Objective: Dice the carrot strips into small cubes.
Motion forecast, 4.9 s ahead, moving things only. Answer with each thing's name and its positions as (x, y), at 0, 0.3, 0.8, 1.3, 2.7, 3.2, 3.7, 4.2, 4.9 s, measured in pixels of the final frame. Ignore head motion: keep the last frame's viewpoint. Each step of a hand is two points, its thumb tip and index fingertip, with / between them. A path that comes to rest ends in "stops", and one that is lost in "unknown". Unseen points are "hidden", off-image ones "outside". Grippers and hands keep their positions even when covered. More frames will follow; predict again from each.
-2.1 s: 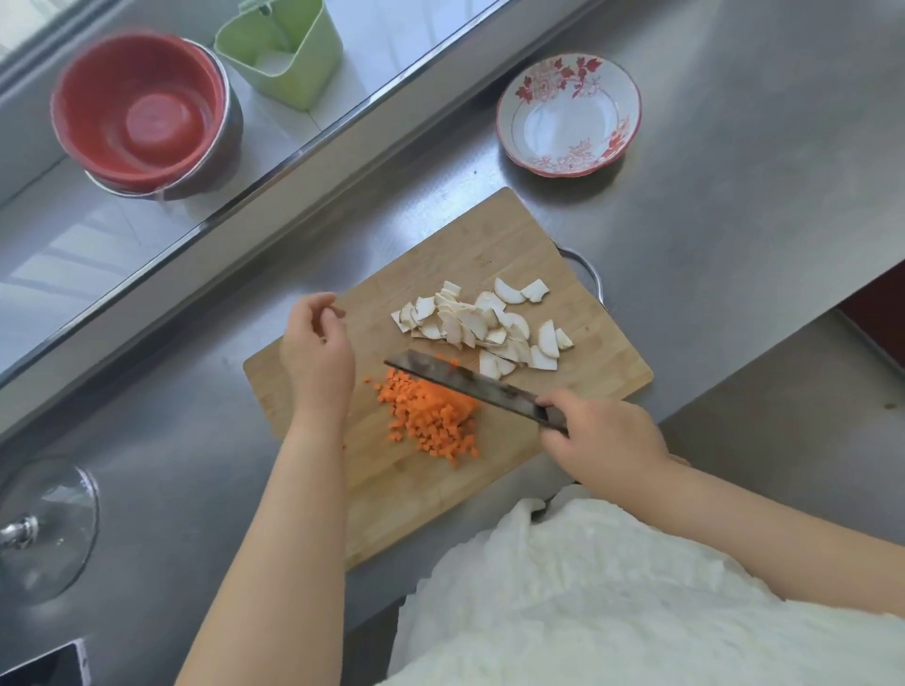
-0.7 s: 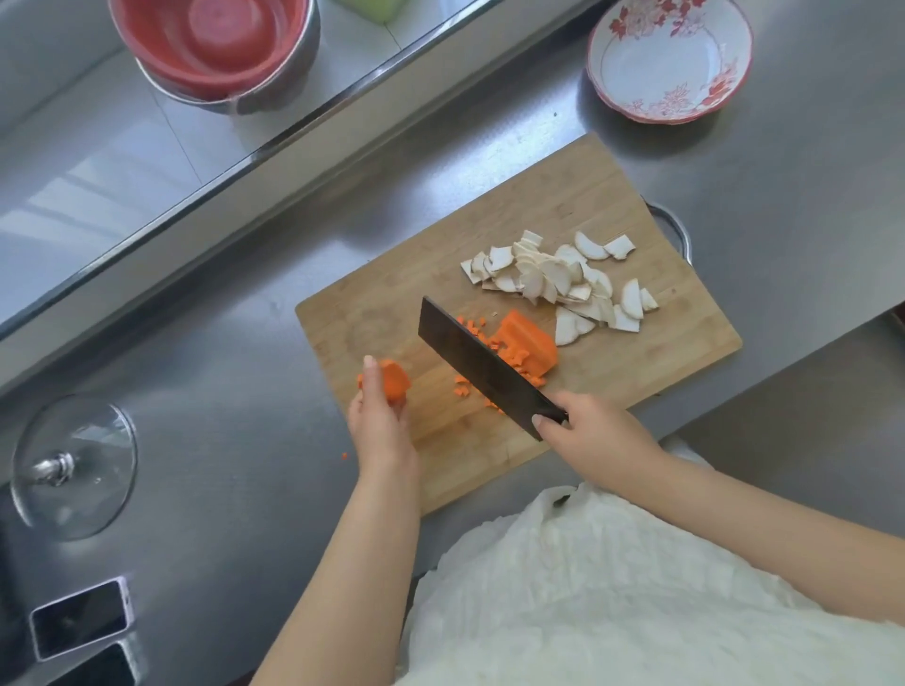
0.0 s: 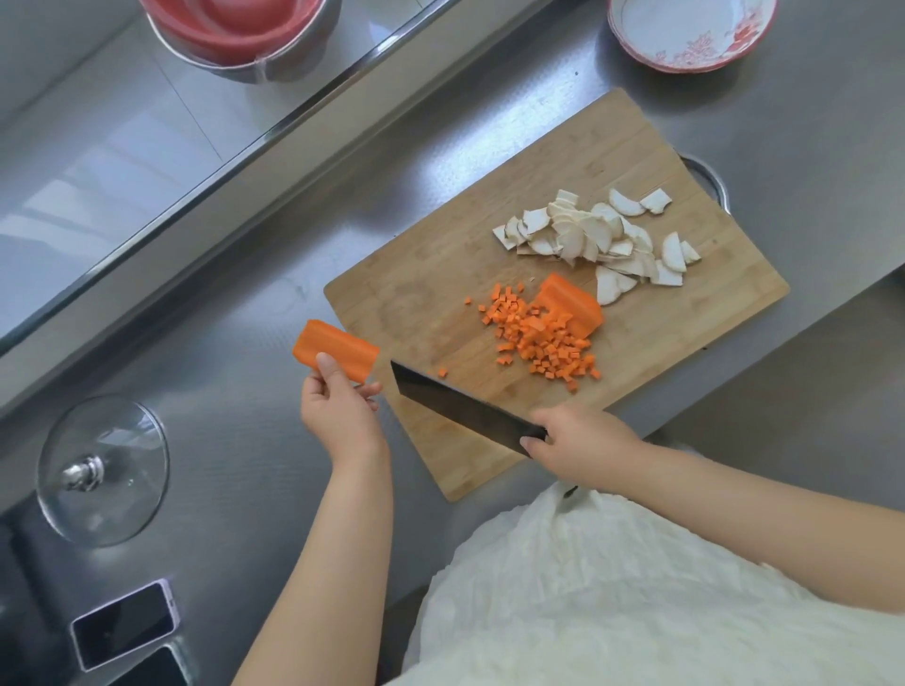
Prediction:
cleaver with wooden handle: (467, 410) (495, 354) (505, 340) (494, 361) (531, 394) (493, 354) (478, 368) (477, 364) (483, 354)
carrot slab: (337, 351) (385, 363) (477, 388) (479, 377) hidden (483, 380) (484, 382) (485, 382) (492, 378)
left hand: (320, 356)/(348, 372) (369, 364)/(388, 377) (459, 416)/(472, 392) (484, 394)/(478, 386) (558, 341)/(553, 335) (481, 390)/(477, 385) (487, 380)/(481, 382) (489, 378)/(481, 387) (489, 360)/(488, 359)
right hand: (523, 428)/(531, 440) (535, 395)/(538, 405) (552, 377)/(552, 378) (558, 391)/(553, 387) (564, 434)/(571, 390) (544, 387)/(545, 367) (544, 394)/(535, 385) (560, 402)/(551, 404) (546, 394)/(554, 404)

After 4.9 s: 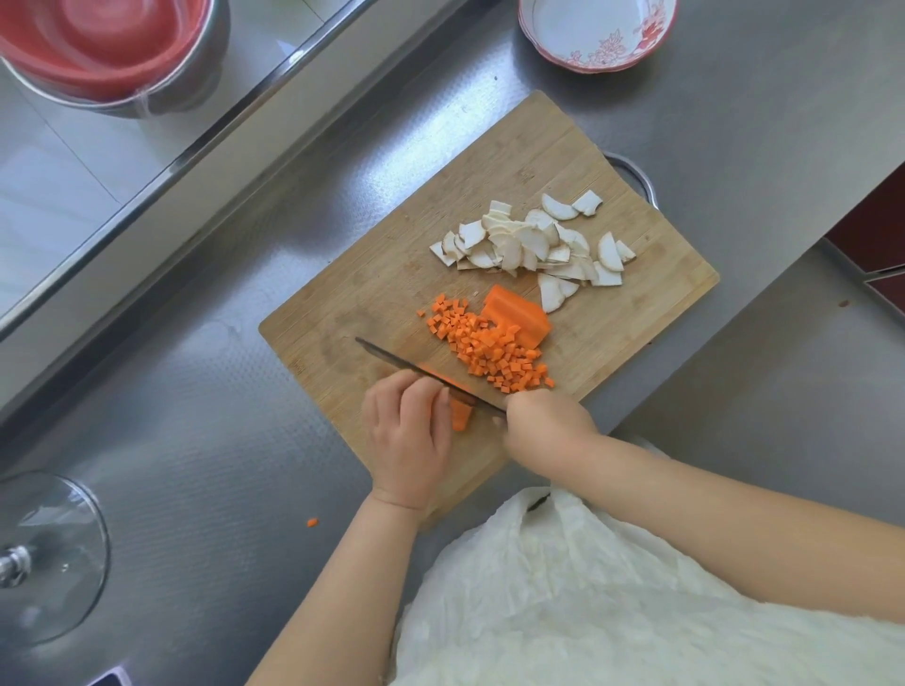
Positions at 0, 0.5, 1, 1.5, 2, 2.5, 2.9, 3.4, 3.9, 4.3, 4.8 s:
cleaver with wooden handle: (436, 378) (464, 401) (429, 404) (426, 400) (431, 394) (473, 405) (433, 380) (426, 401) (423, 401) (435, 390) (423, 410)
carrot slab: (447, 402) (453, 414) (440, 403) (439, 404) (436, 404) (453, 420) (439, 400) stops
left hand: (440, 388)/(438, 387) (473, 318)/(462, 331) (435, 414)/(432, 418) (435, 412)/(430, 418) (421, 416)/(418, 415) (458, 332)/(449, 348) (449, 429)/(442, 423) (439, 421)/(438, 419) (438, 418)/(435, 416) (440, 420)/(438, 417) (435, 425)/(428, 423)
right hand: (503, 411)/(513, 419) (515, 418)/(510, 422) (507, 422)/(503, 425) (522, 427)/(513, 428) (519, 429)/(518, 432) (506, 427)/(517, 429) (494, 418)/(504, 432) (509, 438)/(505, 444) (519, 441)/(506, 441) (496, 430)/(512, 437) (510, 446)/(505, 447)

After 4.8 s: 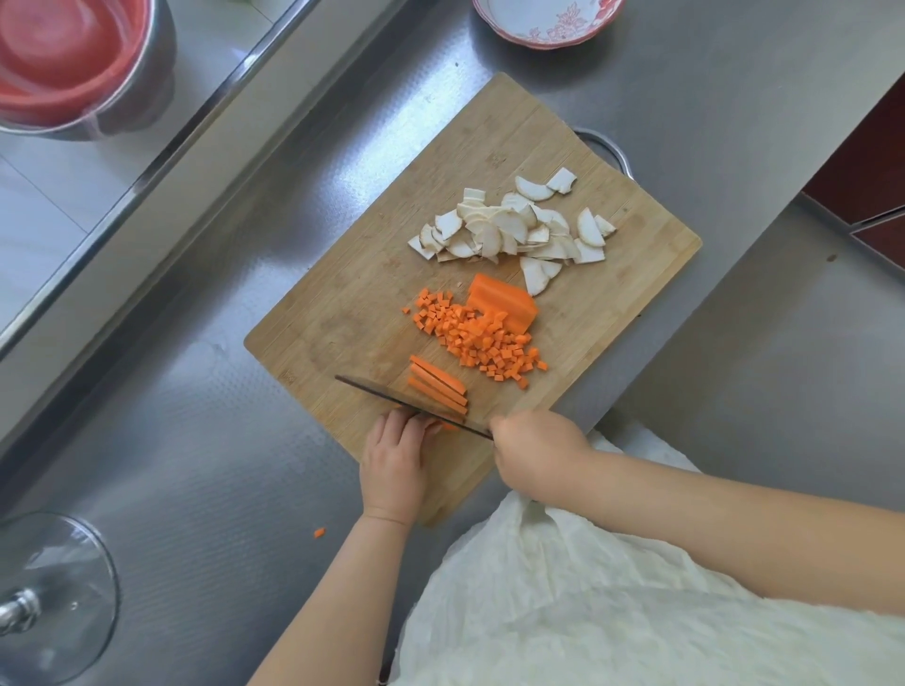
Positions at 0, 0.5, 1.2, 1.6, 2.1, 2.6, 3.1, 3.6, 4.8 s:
cleaver with wooden handle: (417, 407) (416, 408) (414, 401) (416, 408) (426, 387) (426, 410) (469, 360) (462, 339) (442, 368)
left hand: (432, 421)/(425, 420) (430, 421)/(423, 421) (430, 419)/(424, 417) (430, 422)/(424, 420) (432, 423)/(426, 423) (365, 422)/(368, 398) (431, 440)/(435, 375) (443, 414)/(412, 381) (419, 423)/(388, 428)
right hand: (508, 433)/(504, 436) (509, 430)/(500, 435) (515, 435)/(501, 436) (516, 443)/(504, 443) (492, 425)/(502, 429) (526, 425)/(519, 430) (543, 386)/(521, 370) (529, 377)/(530, 385) (514, 394)/(523, 405)

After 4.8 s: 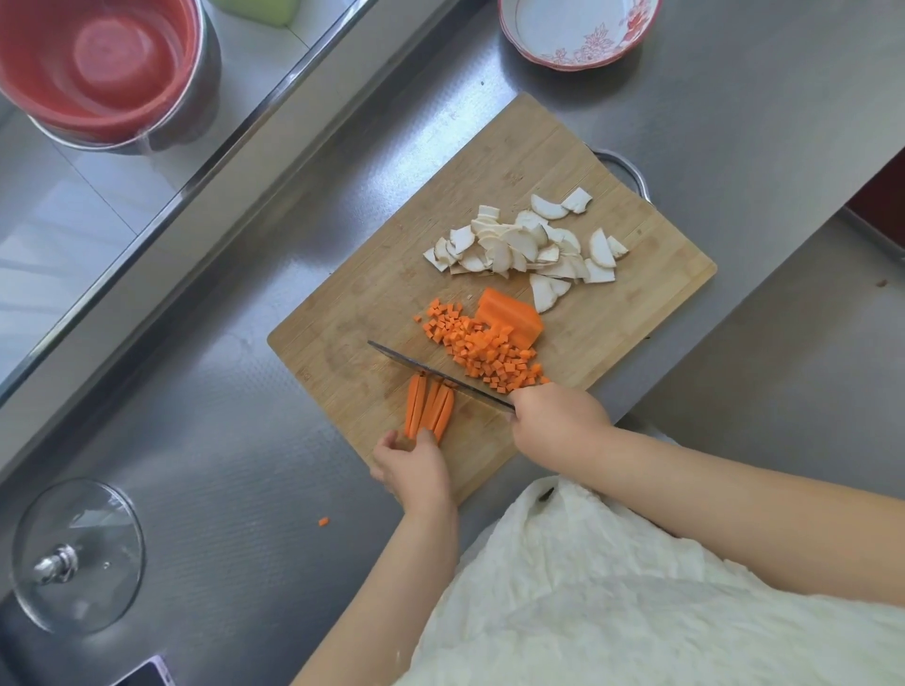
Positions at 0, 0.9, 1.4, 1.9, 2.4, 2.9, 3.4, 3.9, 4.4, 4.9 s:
cleaver with wooden handle: (444, 378) (428, 388) (425, 391) (427, 400) (423, 396) (431, 384) (418, 400) (426, 383) (419, 402) (427, 385)
carrot slab: (428, 409) (434, 409) (436, 407) (436, 412) (438, 411) (438, 409) (437, 417) (435, 420) stops
left hand: (421, 428)/(392, 430) (446, 406)/(438, 410) (440, 403)/(436, 405) (438, 408)/(433, 411) (438, 405)/(432, 414) (439, 413)/(437, 415) (432, 412)/(428, 420) stops
right hand: (512, 408)/(519, 420) (506, 409)/(507, 412) (523, 415)/(510, 414) (519, 426)/(513, 433) (521, 428)/(509, 427) (505, 418)/(507, 422) (518, 434)/(510, 446) (487, 412)/(496, 420) (513, 435)/(504, 444) (487, 422)/(499, 433)

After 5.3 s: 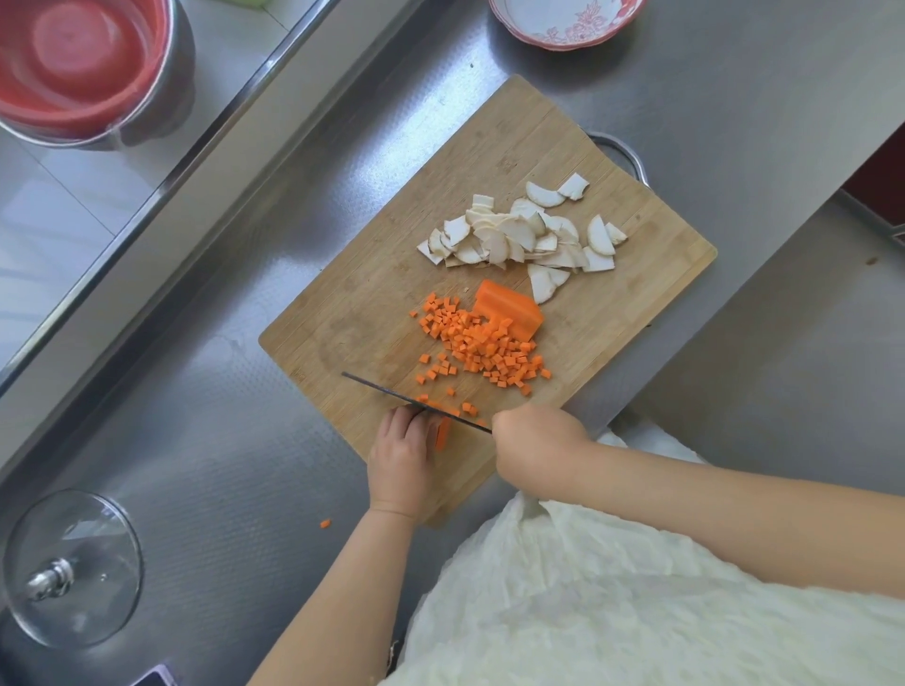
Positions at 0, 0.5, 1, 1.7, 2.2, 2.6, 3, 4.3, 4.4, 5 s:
cleaver with wooden handle: (420, 405) (420, 371) (416, 405) (415, 398) (407, 409) (418, 386) (412, 414) (408, 416) (406, 416) (424, 399)
carrot slab: (437, 426) (439, 426) (438, 429) (437, 432) (435, 438) (436, 435) (436, 439) (434, 448) (433, 449) (424, 440)
left hand: (432, 418)/(429, 415) (433, 422)/(433, 423) (432, 424)/(429, 423) (432, 431)/(433, 432) (430, 434)/(429, 434) (430, 437)/(431, 439) (429, 437)/(427, 439) (429, 444)/(425, 444) (428, 444)/(424, 443) (395, 449)/(402, 458)
right hand: (521, 434)/(516, 446) (477, 412)/(489, 418) (508, 432)/(504, 446) (484, 430)/(497, 446) (497, 442)/(495, 447) (479, 422)/(496, 428) (492, 442)/(496, 450) (473, 450)/(487, 459) (478, 455)/(487, 464) (476, 434)/(491, 436)

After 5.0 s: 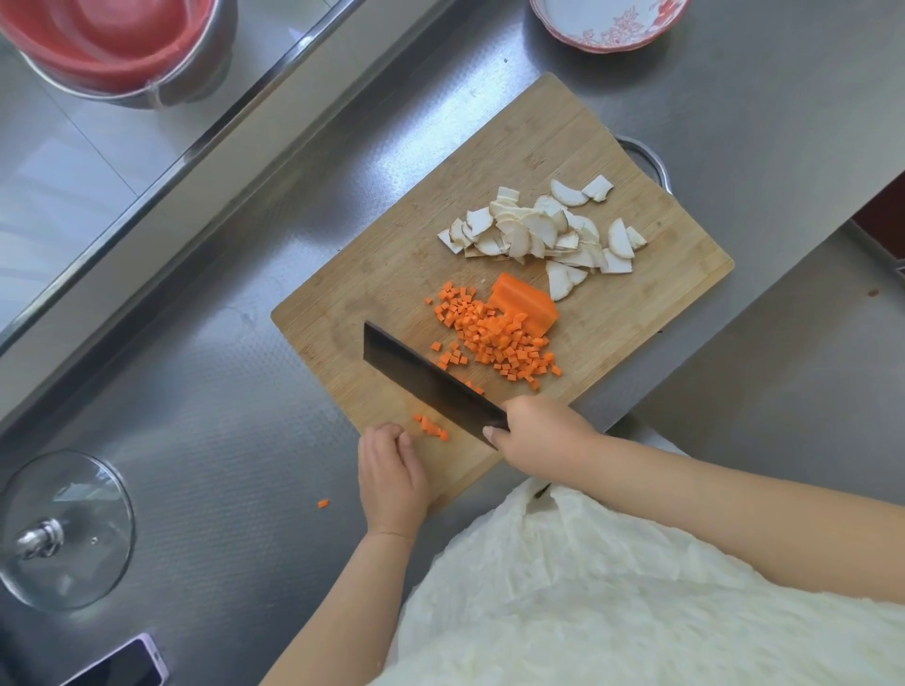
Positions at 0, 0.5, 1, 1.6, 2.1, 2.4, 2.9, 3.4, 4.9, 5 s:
cleaver with wooden handle: (434, 385) (447, 370) (456, 364) (495, 378) (506, 366) (506, 370) (509, 364) (548, 286) (561, 251) (528, 289)
carrot slab: (523, 303) (523, 303) (523, 303) (523, 303) (523, 303) (523, 303) (523, 303) hidden (425, 284) (386, 308)
left hand: (402, 432)/(408, 442) (385, 423)/(391, 422) (302, 264)/(329, 268) (465, 326)/(492, 332) (505, 297)/(520, 307) (510, 306)/(508, 304) (428, 262)/(458, 230) (425, 312)/(425, 298) (429, 285)/(422, 282) (389, 310)/(383, 306)
right hand: (485, 423)/(498, 427) (497, 402)/(519, 413) (532, 384)/(530, 347) (572, 411)/(572, 375) (578, 384)/(579, 355) (581, 395)/(578, 361) (593, 400)/(592, 369) (613, 316)/(611, 272) (590, 320)/(591, 318) (570, 344)/(580, 356)

